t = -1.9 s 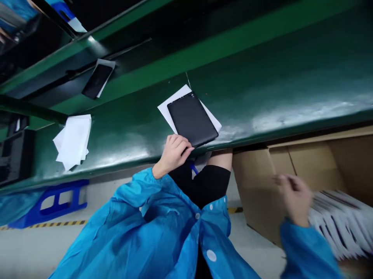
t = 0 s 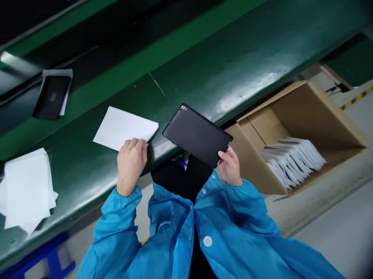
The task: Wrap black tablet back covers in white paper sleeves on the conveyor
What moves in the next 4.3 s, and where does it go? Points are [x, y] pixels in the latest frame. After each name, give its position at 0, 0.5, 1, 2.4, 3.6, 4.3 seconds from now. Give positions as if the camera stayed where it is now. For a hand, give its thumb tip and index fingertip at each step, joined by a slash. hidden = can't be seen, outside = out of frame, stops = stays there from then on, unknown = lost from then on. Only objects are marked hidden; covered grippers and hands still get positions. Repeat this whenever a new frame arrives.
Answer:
white paper sleeve: [125, 130] [133, 120] [136, 132] [175, 146] [202, 98] [202, 98]
black tablet back cover: [52, 97] [52, 97] [52, 97] [52, 97] [83, 96] [140, 93]
white paper sleeve: [60, 91] [60, 91] [60, 91] [60, 91] [60, 91] [79, 93]
left hand: [146, 145]/[146, 147] [145, 138]/[147, 142] [156, 138]/[154, 145] [172, 160]/[172, 161] [109, 100]/[115, 101] [102, 110]/[102, 109]
right hand: [216, 151]/[217, 144] [217, 151]/[218, 145] [210, 155]/[211, 150] [185, 163]/[187, 155] [140, 133]/[143, 128] [171, 116]/[171, 110]

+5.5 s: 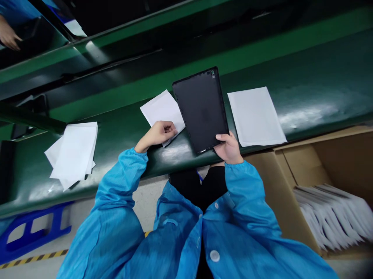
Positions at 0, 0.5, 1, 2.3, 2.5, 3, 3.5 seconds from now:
black tablet back cover: [201, 110] [196, 119] [198, 143] [195, 139] hidden hidden hidden
white paper sleeve: [163, 115] [158, 116] [151, 120] [191, 128] [200, 140] [209, 150] [239, 142]
left hand: [179, 133]/[171, 136] [179, 129]/[174, 130] [176, 122]/[176, 119] [208, 174]/[209, 174] [210, 175]/[214, 176] [205, 175]/[208, 170] [181, 145]/[181, 132]
right hand: [214, 135]/[216, 131] [209, 140]/[214, 141] [214, 160]/[215, 160] [204, 174]/[209, 168] [204, 173]/[211, 165] [204, 173]/[203, 181] [239, 161]/[230, 163]

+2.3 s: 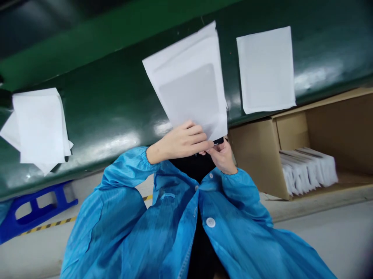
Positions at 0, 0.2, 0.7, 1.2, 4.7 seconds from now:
white paper sleeve: [188, 88] [195, 107] [197, 119] [227, 106] hidden
left hand: [208, 147]/[208, 146] [210, 148]/[213, 148] [205, 149]/[207, 142] [175, 116]/[173, 99] [323, 74]/[327, 84]
right hand: [203, 147]/[207, 141] [202, 146]/[209, 137] [202, 146]/[200, 154] [243, 130]/[230, 134] [334, 102]/[346, 86]

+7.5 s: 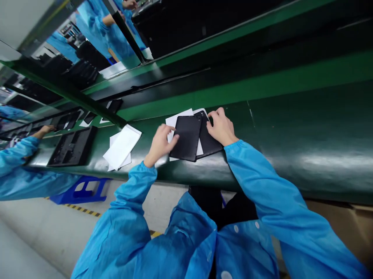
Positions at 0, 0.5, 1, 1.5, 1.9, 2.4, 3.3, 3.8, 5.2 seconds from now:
black tablet back cover: [186, 138] [186, 139] [175, 123] [176, 114] [185, 114] [202, 107] [211, 104] [213, 105] [197, 111]
white paper sleeve: [178, 126] [179, 129] [182, 116] [174, 108] [165, 127] [173, 136] [170, 136] [170, 139] [167, 140]
black tablet back cover: [208, 136] [205, 146] stops
white paper sleeve: [202, 116] [193, 154] stops
left hand: [177, 137]/[176, 132] [178, 119]/[177, 120] [157, 110]/[158, 118] [150, 120]/[155, 118] [148, 116]/[148, 120] [174, 136]/[172, 133] [184, 143]/[186, 144] [182, 141]/[182, 142] [182, 141]/[181, 142]
right hand: [207, 123]/[207, 119] [197, 133]/[199, 130] [195, 125]/[197, 118] [198, 121]/[199, 116] [211, 109]/[208, 108] [224, 102]/[211, 106] [243, 95]/[222, 100] [239, 95]/[220, 100] [226, 101]/[216, 109]

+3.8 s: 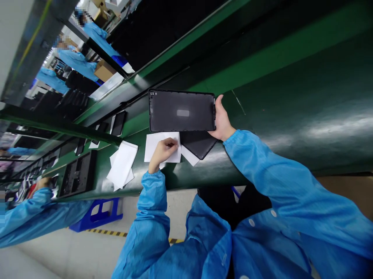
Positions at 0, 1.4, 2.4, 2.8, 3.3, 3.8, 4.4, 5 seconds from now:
black tablet back cover: [182, 111] [185, 112] [191, 128] [190, 136] [187, 133] hidden hidden hidden
white paper sleeve: [163, 147] [164, 148] [153, 147] [159, 138] [172, 139] [242, 106] [289, 118] [289, 118]
black tablet back cover: [198, 143] [198, 143] [198, 143] [198, 143] [198, 143] [198, 143] [198, 143] [207, 132]
white paper sleeve: [189, 155] [189, 155] [189, 155] [189, 155] [189, 155] [189, 155] [190, 143] [183, 141]
left hand: [176, 146]/[177, 146] [176, 146]/[176, 147] [166, 140]/[163, 142] [171, 140]/[170, 141] [184, 134]/[181, 136] [169, 136]/[168, 138] [172, 128]/[171, 131] [163, 131]/[172, 133]
right hand: [216, 89]/[201, 98] [206, 98]/[200, 107] [197, 125]/[200, 119] [190, 131]/[193, 124] [189, 132]/[189, 132] [256, 120]/[259, 119] [304, 157]/[319, 157] [218, 150]/[222, 136]

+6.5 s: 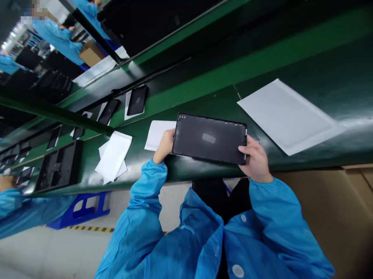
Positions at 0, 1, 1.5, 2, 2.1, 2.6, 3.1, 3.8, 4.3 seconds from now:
black tablet back cover: [209, 139] [213, 151] [212, 147] [212, 145] [213, 145] [213, 144] [224, 130] [210, 144] hidden
white paper sleeve: hidden [169, 135] [165, 136] [166, 134] [166, 134] [166, 132] [167, 139] [181, 139] [209, 129]
right hand: [235, 146]/[230, 133] [234, 147]/[231, 138] [240, 145]/[236, 137] [242, 141]/[233, 135] [242, 141]/[233, 135] [243, 141]/[234, 135] [241, 142]/[242, 132] [213, 153]/[214, 137] [219, 145]/[217, 140]

